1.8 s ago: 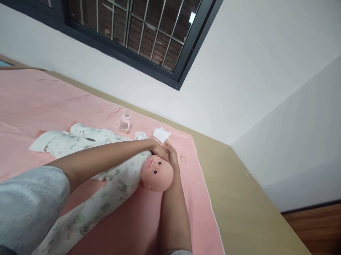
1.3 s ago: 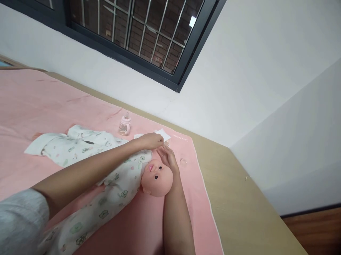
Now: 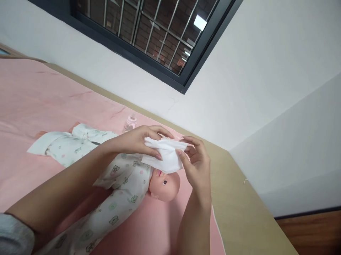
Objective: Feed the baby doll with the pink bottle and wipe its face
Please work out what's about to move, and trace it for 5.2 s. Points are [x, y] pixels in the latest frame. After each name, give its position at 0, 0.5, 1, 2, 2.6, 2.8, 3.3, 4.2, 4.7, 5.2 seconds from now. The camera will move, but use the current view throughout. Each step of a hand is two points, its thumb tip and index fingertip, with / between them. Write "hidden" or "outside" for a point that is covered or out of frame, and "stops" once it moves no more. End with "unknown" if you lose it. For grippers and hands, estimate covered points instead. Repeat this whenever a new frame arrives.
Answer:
white wipe: [166, 154] [154, 147] [155, 163] [151, 169] [152, 174] [156, 166] [156, 168] [152, 172] [155, 163] [152, 168]
left hand: [163, 158]/[162, 153] [164, 147]/[156, 144] [159, 159]/[155, 159] [157, 170]/[151, 169] [153, 168]/[151, 168] [151, 159]/[155, 165] [149, 160]/[160, 170] [144, 163]/[155, 176] [147, 156]/[159, 165] [144, 160]/[153, 171]
right hand: [177, 148]/[181, 138] [182, 143]/[186, 136] [175, 156]/[174, 155] stops

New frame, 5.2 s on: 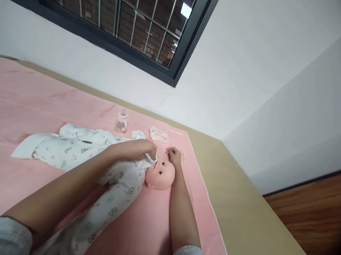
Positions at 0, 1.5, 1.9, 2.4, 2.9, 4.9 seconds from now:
white wipe: [147, 161] [148, 143] [162, 142] [167, 137] [160, 127] [161, 133]
left hand: [138, 153]/[148, 163] [147, 145]/[148, 143] [129, 125]/[132, 128] [116, 121]/[120, 124] [106, 126]/[115, 123] [129, 122]/[128, 113]
right hand: [170, 150]/[168, 149] [152, 143]/[151, 132] [171, 136]/[171, 133] [173, 132]/[169, 132] [166, 126]/[165, 123] [182, 149]/[186, 149]

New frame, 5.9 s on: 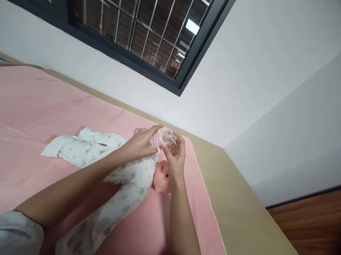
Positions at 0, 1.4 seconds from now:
pink baby bottle: [158, 139] [189, 153]
clear bottle cap: [169, 138] [197, 149]
left hand: [157, 148]/[163, 129] [152, 204]/[168, 199]
right hand: [164, 144]/[173, 129] [185, 150]/[200, 146]

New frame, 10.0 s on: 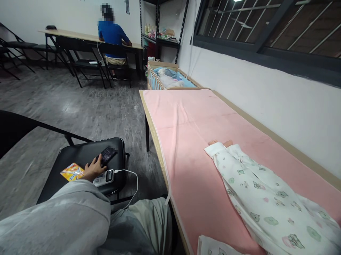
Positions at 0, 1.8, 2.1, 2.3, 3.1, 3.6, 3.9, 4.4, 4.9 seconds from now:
left hand: [110, 164]/[110, 156] [109, 131]/[113, 139] [136, 98]/[145, 104] [173, 130]/[173, 123] unknown

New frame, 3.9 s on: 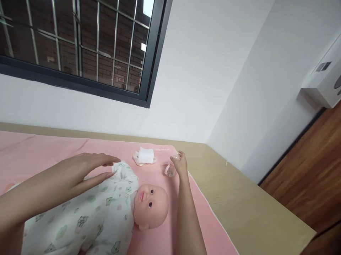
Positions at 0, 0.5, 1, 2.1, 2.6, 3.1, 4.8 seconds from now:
pink baby bottle: [172, 168] [170, 166] [137, 160] [123, 166] [121, 164] [107, 152] [95, 158]
clear bottle cap: [176, 158] [175, 157] [149, 151] [132, 163] [143, 155] [167, 168] hidden
left hand: [109, 172]/[117, 162] [119, 174]/[127, 163] [135, 163]/[130, 140] [122, 176]/[134, 165] [119, 173]/[133, 160] [109, 157]/[111, 144] unknown
right hand: [171, 156]/[178, 151] [171, 155]/[177, 151] [146, 151]/[152, 140] [131, 167]/[138, 151] [141, 158]/[147, 145] [168, 165]/[171, 156] [170, 159]/[167, 165]

